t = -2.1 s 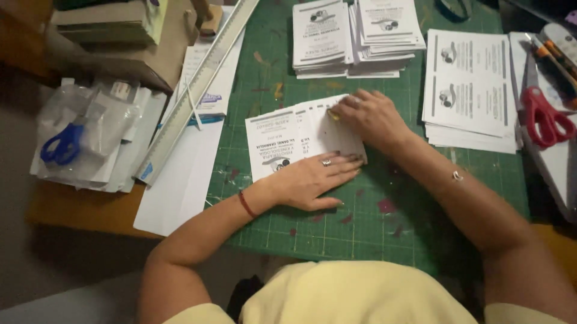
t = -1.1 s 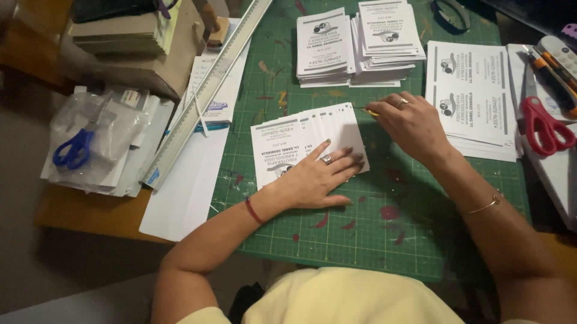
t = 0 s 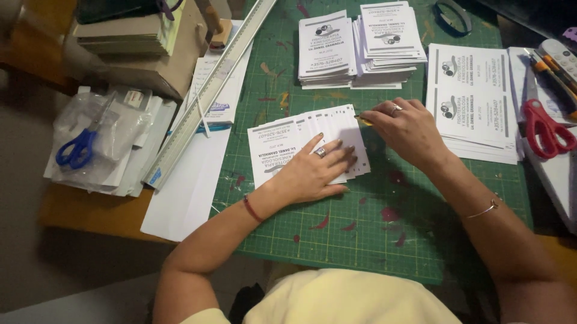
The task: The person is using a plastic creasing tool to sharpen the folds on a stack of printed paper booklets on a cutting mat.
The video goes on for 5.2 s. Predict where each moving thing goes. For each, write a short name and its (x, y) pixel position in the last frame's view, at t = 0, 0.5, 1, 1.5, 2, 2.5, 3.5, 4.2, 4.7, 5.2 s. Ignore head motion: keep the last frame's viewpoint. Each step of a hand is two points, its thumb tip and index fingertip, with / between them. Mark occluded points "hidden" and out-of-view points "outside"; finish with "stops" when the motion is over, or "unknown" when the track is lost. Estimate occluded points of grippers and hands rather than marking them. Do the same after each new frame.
yellow plastic creasing tool with black edge: (365, 121) (363, 123) (361, 125) (325, 135) (324, 138) (307, 158) (287, 108) (330, 161) (320, 109) (375, 85)
left hand: (351, 192)/(349, 165) (341, 190)/(338, 154) (323, 177)/(323, 151) (322, 178)/(314, 159) (320, 182)/(317, 158) (315, 219)/(314, 179) (310, 207)/(310, 176) (349, 219)/(364, 182) (349, 217)/(365, 179) (352, 223)/(373, 187)
right hand: (373, 124)/(363, 116) (371, 125)/(360, 117) (369, 127)/(358, 119) (331, 134)/(320, 129) (331, 136)/(320, 130) (318, 161)/(306, 153) (293, 112)/(284, 110) (334, 164)/(332, 157) (322, 107)/(324, 108) (370, 80)/(382, 63)

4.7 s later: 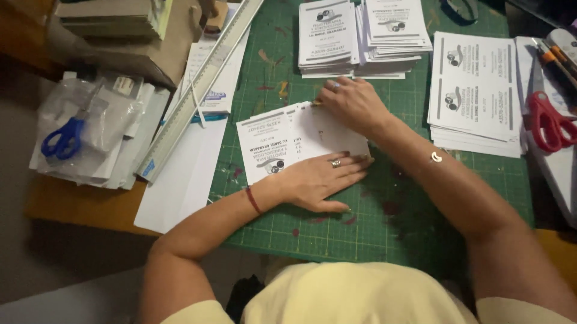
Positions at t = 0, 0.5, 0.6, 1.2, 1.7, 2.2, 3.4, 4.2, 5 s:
yellow plastic creasing tool with black edge: (320, 102) (378, 77) (390, 88) (384, 109) (389, 99) (380, 116) (327, 137) (467, 91) (478, 93)
stack of folded printed booklets: (302, 142) (306, 143) (306, 144) (306, 144) (306, 144) (306, 144) (285, 159) (334, 100) (338, 99)
left hand: (350, 213)/(366, 174) (353, 218)/(374, 182) (350, 208)/(368, 174) (263, 143)/(260, 107) (241, 155)/(241, 108) (259, 156)/(257, 112) (278, 141)/(287, 116) (300, 91)/(295, 84) (318, 102)/(303, 79)
right hand: (322, 99)/(325, 100) (373, 72)/(385, 55) (380, 87)/(393, 67) (368, 127)/(388, 90) (396, 94)/(397, 92) (379, 103)/(381, 95) (330, 133)/(315, 113) (481, 60)/(483, 51) (362, 104)/(370, 65)

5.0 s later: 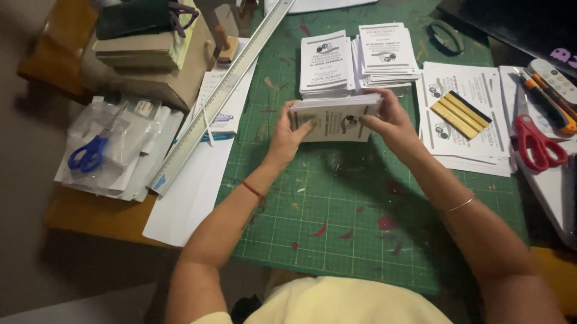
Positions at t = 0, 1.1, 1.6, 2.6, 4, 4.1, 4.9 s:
stack of folded printed booklets: (334, 120) (337, 118) (332, 122) (336, 113) (336, 112) (336, 110) (316, 41)
left hand: (317, 122)/(304, 102) (316, 125)/(308, 112) (316, 126)/(318, 117) (319, 126)/(317, 107) (318, 129)/(316, 111) (319, 128)/(315, 110) (311, 59)/(304, 42)
right hand: (357, 124)/(363, 90) (355, 123)/(344, 100) (358, 119)/(353, 114) (350, 131)/(348, 115) (351, 129)/(354, 121) (353, 125)/(353, 122) (339, 148)/(335, 145)

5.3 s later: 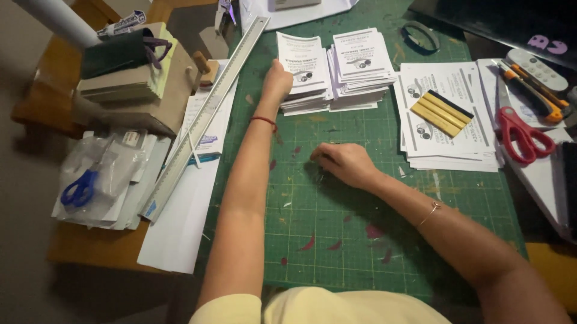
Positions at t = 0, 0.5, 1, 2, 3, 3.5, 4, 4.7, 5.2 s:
yellow plastic creasing tool with black edge: (442, 113) (442, 113) (442, 113) (437, 110) (497, 91) (534, 119) (524, 122) stops
printed paper sheet: (444, 109) (444, 109) (444, 109) (444, 109) (452, 111) (358, 183) (345, 164) (359, 157) (357, 156)
left hand: (283, 73)/(282, 68) (291, 82)/(275, 71) (290, 73)/(281, 62) (405, 147)/(400, 112) (420, 130)/(428, 125) (312, 161)/(326, 168) (312, 149)/(322, 123) (337, 159)/(338, 145) (329, 162)/(336, 155)
right hand: (318, 158)/(313, 157) (319, 160)/(314, 156) (317, 158)/(313, 157) (429, 123)/(446, 103) (510, 86)/(511, 76) (546, 112)/(555, 102) (374, 146)/(370, 114) (367, 174)/(366, 146) (361, 169)/(363, 142)

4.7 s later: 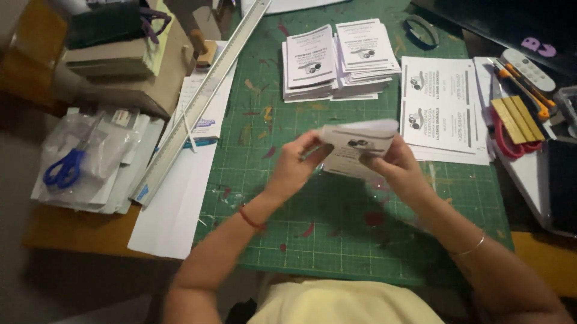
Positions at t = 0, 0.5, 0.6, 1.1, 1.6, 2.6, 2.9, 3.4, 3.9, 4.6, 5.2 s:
printed paper sheet: (356, 148) (353, 148) (353, 148) (355, 148) (348, 149) (348, 150) (346, 151) (350, 161) (350, 163) (336, 142) (332, 134)
left hand: (335, 149)/(337, 135) (326, 153)/(333, 145) (326, 153)/(332, 147) (327, 152)/(335, 148) (326, 148)/(334, 139) (327, 153)/(332, 138) (324, 150)/(330, 137) (327, 154)/(336, 144) (328, 156)/(338, 147) (314, 139)/(319, 128) (307, 135)/(311, 122)
right hand: (363, 165)/(363, 138) (357, 160)/(360, 134) (356, 162)/(359, 136) (359, 159)/(363, 138) (362, 156)/(357, 143) (366, 148)/(358, 141) (369, 147)/(362, 146) (377, 142)/(370, 139) (387, 139)/(376, 141) (354, 171)/(349, 175) (358, 163)/(361, 182)

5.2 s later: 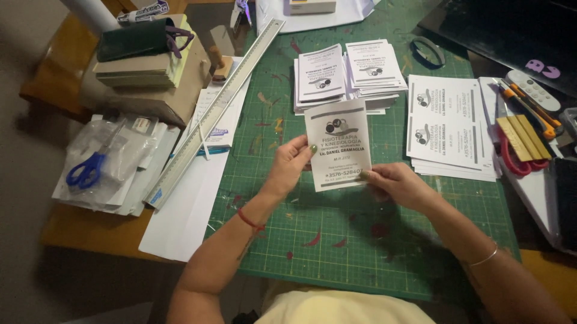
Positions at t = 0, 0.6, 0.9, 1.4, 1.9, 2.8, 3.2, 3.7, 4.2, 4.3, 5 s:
printed paper sheet: (339, 146) (289, 130) (279, 141) (287, 138) (281, 134) (281, 134) (281, 134) (281, 134) (274, 143) stops
left hand: (315, 146)/(320, 134) (271, 130)/(269, 113) (259, 137)/(253, 113) (284, 132)/(289, 112) (333, 171)/(346, 163) (332, 176)/(343, 164) (334, 177)/(344, 163) (333, 176)/(344, 163) (316, 167)/(306, 140) (316, 166)/(305, 139) (293, 135)/(297, 132)
right hand: (364, 174)/(366, 193) (370, 173)/(366, 181) (364, 189)/(363, 198) unknown

